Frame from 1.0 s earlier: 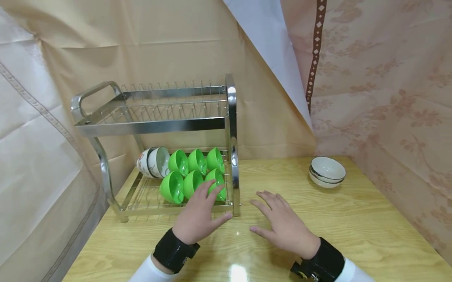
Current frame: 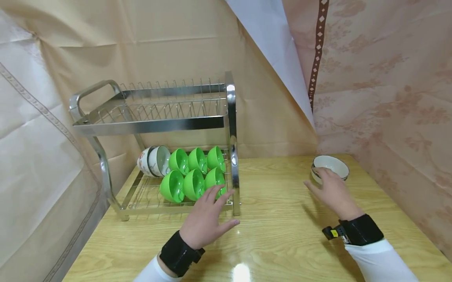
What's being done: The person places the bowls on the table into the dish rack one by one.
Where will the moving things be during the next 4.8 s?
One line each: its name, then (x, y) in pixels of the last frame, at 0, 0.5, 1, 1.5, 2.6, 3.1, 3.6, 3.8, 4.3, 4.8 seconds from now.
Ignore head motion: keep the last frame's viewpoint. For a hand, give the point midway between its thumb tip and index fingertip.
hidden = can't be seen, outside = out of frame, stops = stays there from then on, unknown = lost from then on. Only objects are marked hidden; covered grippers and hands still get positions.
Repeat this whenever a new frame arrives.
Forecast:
white floral bowl with dark rim: (331, 168) (330, 166) (329, 165) (329, 162) (251, 218) (250, 215) (206, 182) (180, 172) (145, 168) (139, 174)
right hand: (309, 176) (323, 177) (324, 178) (323, 174) (252, 245) (250, 241) (246, 229) (234, 230) (193, 235) (186, 239)

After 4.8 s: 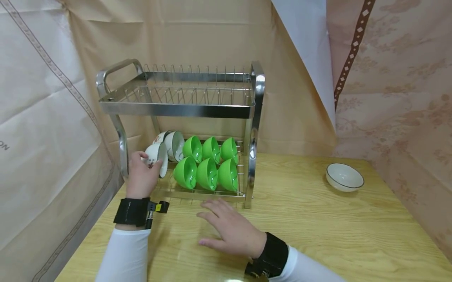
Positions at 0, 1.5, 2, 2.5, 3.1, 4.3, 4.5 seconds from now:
white floral bowl with dark rim: (157, 159) (165, 171) stops
left hand: (153, 159) (161, 164) (170, 158) (215, 172) (264, 215) (260, 206) unknown
right hand: (199, 227) (201, 230) (208, 225) (249, 215) (286, 210) (340, 188) (340, 188)

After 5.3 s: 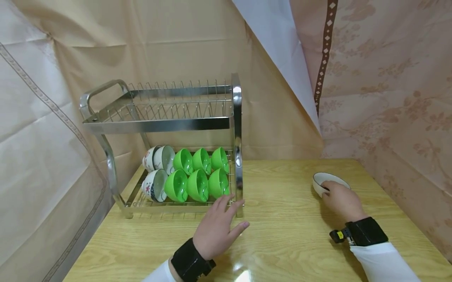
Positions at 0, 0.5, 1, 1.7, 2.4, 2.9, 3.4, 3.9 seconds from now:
white bowl with blue and yellow pattern: (331, 186) (296, 192) (259, 219) (234, 228) (126, 197) (126, 188) (132, 184) (139, 184)
left hand: (247, 211) (245, 206) (247, 205) (222, 218) (125, 196) (131, 191) (138, 183) (142, 180)
right hand: (321, 190) (291, 206) (265, 243) (246, 251) (228, 237) (219, 234) stops

